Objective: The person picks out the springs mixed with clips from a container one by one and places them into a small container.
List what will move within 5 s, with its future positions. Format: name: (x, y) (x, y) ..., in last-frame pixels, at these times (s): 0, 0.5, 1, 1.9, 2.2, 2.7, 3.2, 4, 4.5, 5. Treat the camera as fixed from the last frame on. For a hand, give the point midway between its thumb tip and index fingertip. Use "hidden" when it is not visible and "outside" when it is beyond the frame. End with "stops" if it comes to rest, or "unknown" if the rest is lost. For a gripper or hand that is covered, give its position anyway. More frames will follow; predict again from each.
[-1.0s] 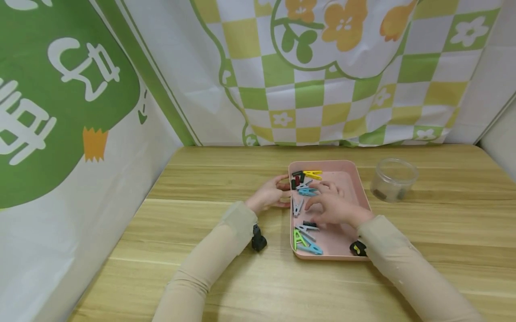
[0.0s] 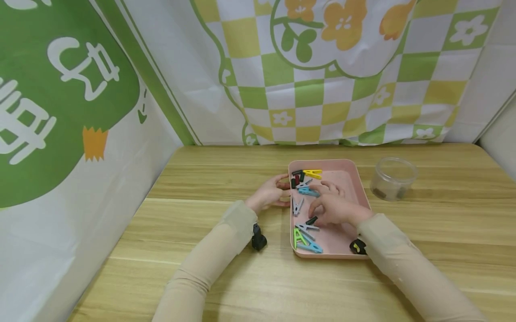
black coil spring: (311, 220) (312, 220) (310, 218) (309, 208) (310, 207) (312, 204) (315, 200) (325, 192) (341, 182) (359, 176)
right hand: (304, 221) (305, 220) (304, 219) (302, 209) (303, 207) (306, 205) (308, 201) (318, 193) (333, 184) (350, 179)

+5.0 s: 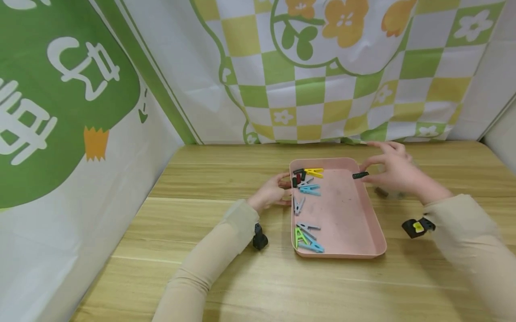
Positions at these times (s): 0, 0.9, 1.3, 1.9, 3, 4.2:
black coil spring: (360, 175) (392, 162) (397, 161) (389, 177) hidden hidden
right hand: (351, 178) (383, 164) (388, 164) (388, 161) (377, 159) (342, 163)

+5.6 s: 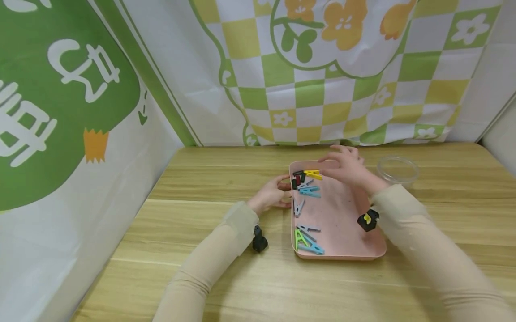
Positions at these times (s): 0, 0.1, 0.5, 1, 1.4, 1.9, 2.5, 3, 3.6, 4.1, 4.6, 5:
right hand: (312, 167) (310, 167) (304, 168) (299, 172) (297, 172) stops

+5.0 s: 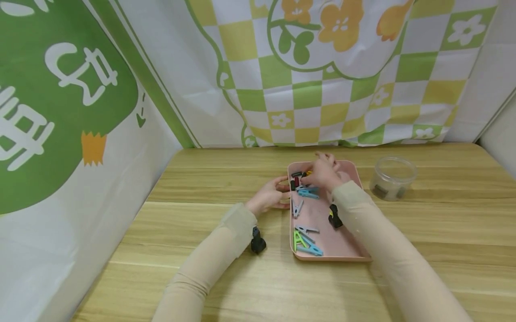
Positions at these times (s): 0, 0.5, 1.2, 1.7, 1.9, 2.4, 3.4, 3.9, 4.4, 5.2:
dark green coil spring: (304, 174) (305, 172) (303, 169) (311, 163) (316, 162) (323, 162) (350, 164) (373, 159) (391, 161) (393, 165)
right hand: (295, 177) (296, 174) (296, 171) (304, 165) (308, 164) (315, 164) (341, 164) (365, 160) (383, 162) (384, 166)

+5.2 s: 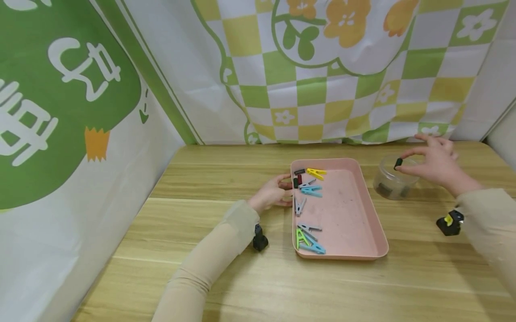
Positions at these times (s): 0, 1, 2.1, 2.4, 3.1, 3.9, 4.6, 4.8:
dark green coil spring: (398, 164) (402, 188) stops
right hand: (389, 165) (386, 161) (360, 162) (350, 164) (328, 164) (310, 170) (297, 173) (295, 173)

